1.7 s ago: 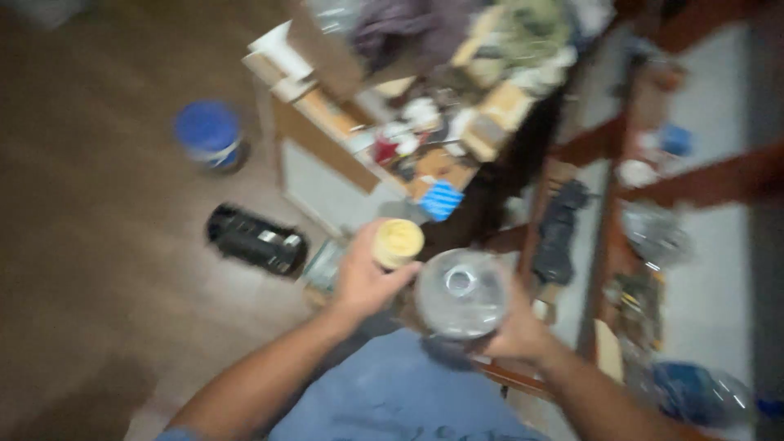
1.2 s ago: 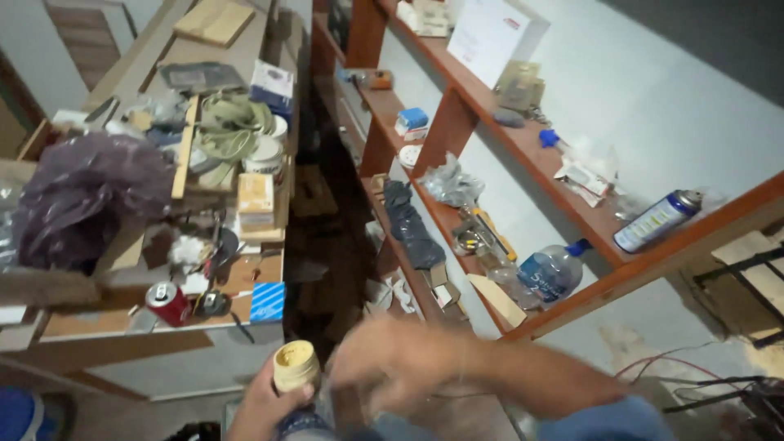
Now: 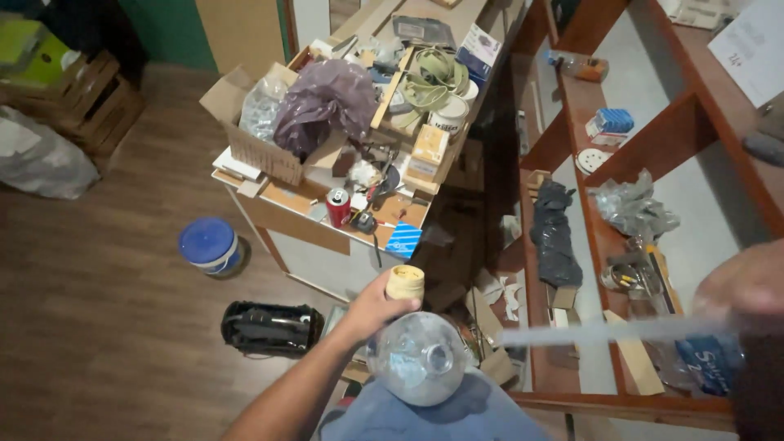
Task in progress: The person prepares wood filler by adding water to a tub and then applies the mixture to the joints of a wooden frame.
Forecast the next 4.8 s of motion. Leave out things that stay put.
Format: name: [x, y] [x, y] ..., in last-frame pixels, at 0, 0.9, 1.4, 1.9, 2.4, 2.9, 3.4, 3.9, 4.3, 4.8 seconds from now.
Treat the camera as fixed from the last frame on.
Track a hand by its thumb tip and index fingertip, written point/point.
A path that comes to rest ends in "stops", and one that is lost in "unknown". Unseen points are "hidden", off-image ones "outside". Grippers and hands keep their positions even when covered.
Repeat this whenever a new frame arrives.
small tub of yellow wood filler: [405, 285] [413, 290] [422, 292] [427, 293] [430, 294] [437, 293] [445, 293] [448, 296] [452, 294] [443, 276]
large clear plastic water bottle: [418, 358] [426, 373] [433, 377] [436, 375] [439, 377] [445, 377] [450, 381] [450, 379] [456, 387] [458, 353]
blue bottle cap with handle: [750, 246] [453, 413] [481, 392] [483, 390] [484, 387] [498, 405] [515, 414] [499, 402] [529, 412] [549, 348]
left hand: [420, 308]/[411, 274] [427, 313]/[424, 284] [434, 316]/[431, 287] [440, 320]/[437, 288] [443, 320]/[440, 288] [450, 320]/[446, 288] [460, 321]/[455, 290] [461, 322]/[456, 289] [464, 318]/[458, 287] [456, 293]/[449, 271]
right hand: [761, 264]/[733, 266] outside/[421, 435] outside/[442, 399] outside/[435, 375] [513, 432]/[463, 399] [516, 426]/[465, 400] outside/[455, 344] outside/[487, 397] outside/[488, 327] [506, 363]/[494, 325]

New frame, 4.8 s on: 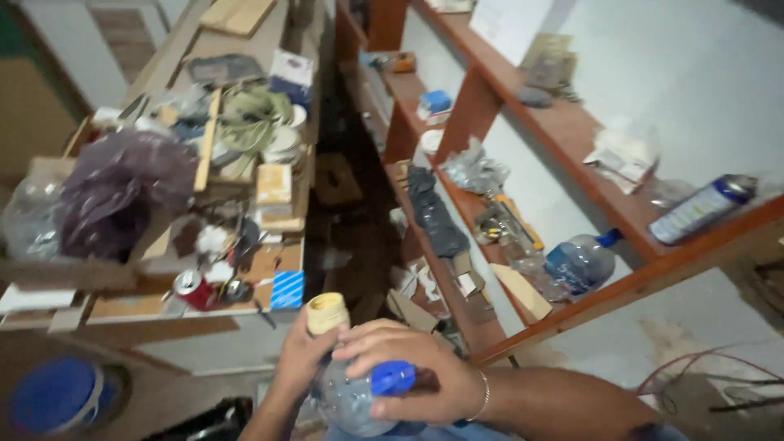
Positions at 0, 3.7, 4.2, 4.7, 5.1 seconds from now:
small tub of yellow wood filler: [326, 314] outside outside outside outside
left hand: [343, 326]/[332, 305] outside outside outside outside
right hand: [369, 407]/[349, 372] [779, 372]/[776, 372] unknown

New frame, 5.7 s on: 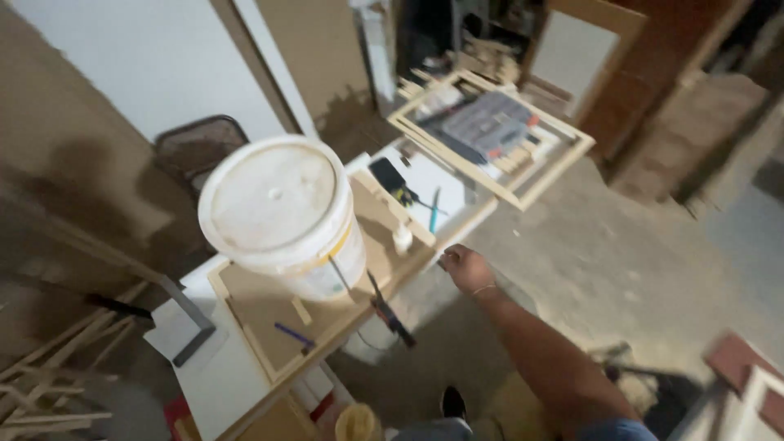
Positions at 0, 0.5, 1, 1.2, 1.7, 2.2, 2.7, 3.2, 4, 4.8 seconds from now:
small tub of yellow wood filler: hidden hidden hidden [405, 369] outside outside outside outside outside outside
knife with teal handle: [434, 211] [437, 198] [469, 206] [498, 267] outside outside outside outside outside outside
right hand: [444, 257]/[446, 253] [435, 205]/[440, 199] [460, 230]/[464, 204] [498, 270]/[486, 281] outside outside outside outside outside outside

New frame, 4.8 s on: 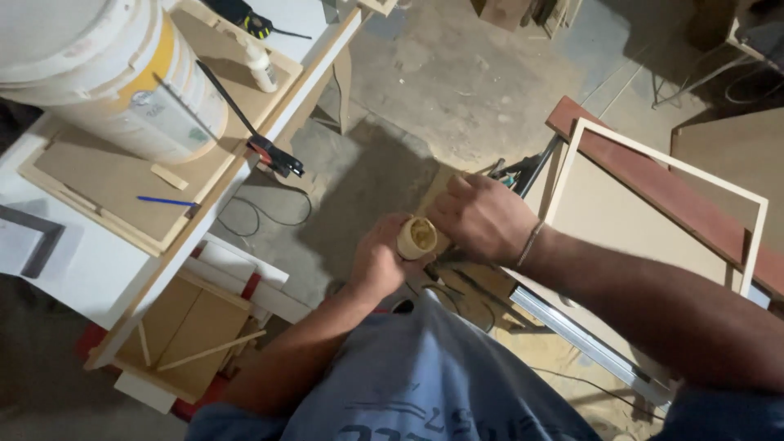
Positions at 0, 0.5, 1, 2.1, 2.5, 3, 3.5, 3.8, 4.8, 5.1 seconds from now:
small tub of yellow wood filler: [418, 239] [402, 244] [402, 241] [403, 252] [401, 255] [395, 254] [397, 254] [401, 255] [400, 257] [392, 252]
knife with teal handle: [466, 202] [448, 238] hidden [447, 247] [439, 240] [422, 247] [415, 252] [441, 248] [431, 247] [428, 247]
left hand: [432, 257]/[410, 220] [417, 263]/[394, 223] [418, 265]/[396, 222] [419, 278]/[401, 232] [416, 281]/[400, 235] [409, 278]/[392, 234] [416, 273]/[395, 232] [417, 274]/[398, 235] [406, 281]/[397, 233] [409, 270]/[385, 232]
right hand: [437, 221]/[446, 223] [426, 254]/[433, 261] [425, 247]/[429, 258] [427, 250]/[435, 262] [416, 247]/[421, 254] [442, 256]/[450, 259] [434, 253]/[443, 269] [432, 248]/[441, 267] [411, 254]/[425, 255] [426, 246]/[436, 257]

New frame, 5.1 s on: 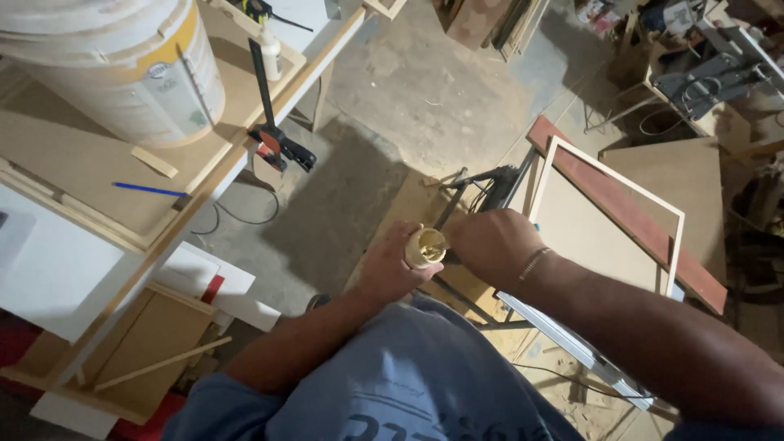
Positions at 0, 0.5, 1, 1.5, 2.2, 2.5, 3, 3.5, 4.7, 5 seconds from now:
knife with teal handle: [466, 244] [470, 233] [464, 238] [456, 240] [449, 247] [451, 244] [465, 236] [456, 244] [477, 258] [494, 260]
left hand: [439, 266]/[421, 229] [441, 271]/[422, 232] [434, 266]/[415, 226] [433, 264]/[412, 225] [437, 270]/[418, 232] [432, 272]/[416, 232] [427, 277]/[418, 230] [429, 273]/[416, 225] [433, 254]/[429, 215] [430, 254]/[442, 214]
right hand: [464, 243]/[474, 254] [452, 238]/[462, 251] [447, 246]/[459, 258] [449, 245]/[453, 258] [458, 243]/[467, 255] [461, 241]/[467, 254] [447, 236]/[461, 251] [460, 239]/[470, 256] [488, 276]/[488, 280] [502, 276]/[495, 273]

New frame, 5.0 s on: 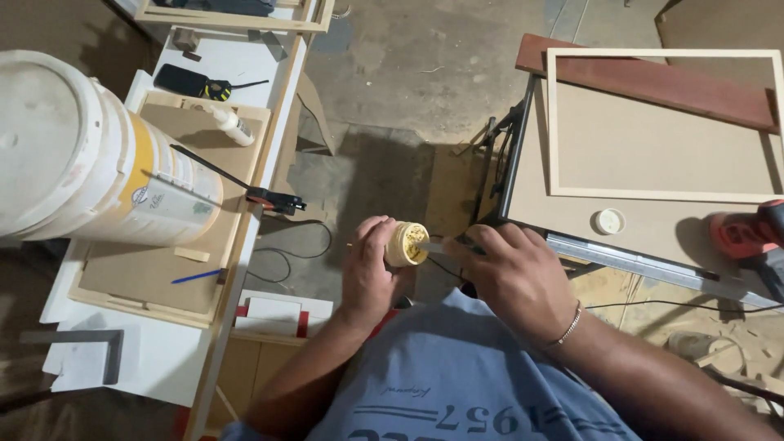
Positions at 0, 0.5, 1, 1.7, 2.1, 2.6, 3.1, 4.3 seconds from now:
small tub of yellow wood filler: [408, 244] [412, 245] [412, 245] [417, 248] [418, 247] [415, 244] [443, 231] hidden
knife with teal handle: [453, 247] [466, 241] [472, 242] [471, 241] [475, 242] [475, 243] [507, 263] [546, 164]
left hand: [412, 255]/[394, 219] [413, 256]/[400, 222] [417, 256]/[401, 221] [416, 254]/[404, 226] [417, 254]/[405, 225] [415, 253]/[401, 224] [461, 244]/[438, 221] [253, 119]/[223, 160]
right hand: [466, 261]/[459, 260] [474, 254]/[461, 246] [486, 251]/[474, 246] [482, 258]/[473, 245] [484, 251]/[468, 242] [492, 248]/[474, 238] [517, 275]/[506, 266] [545, 178]/[535, 190]

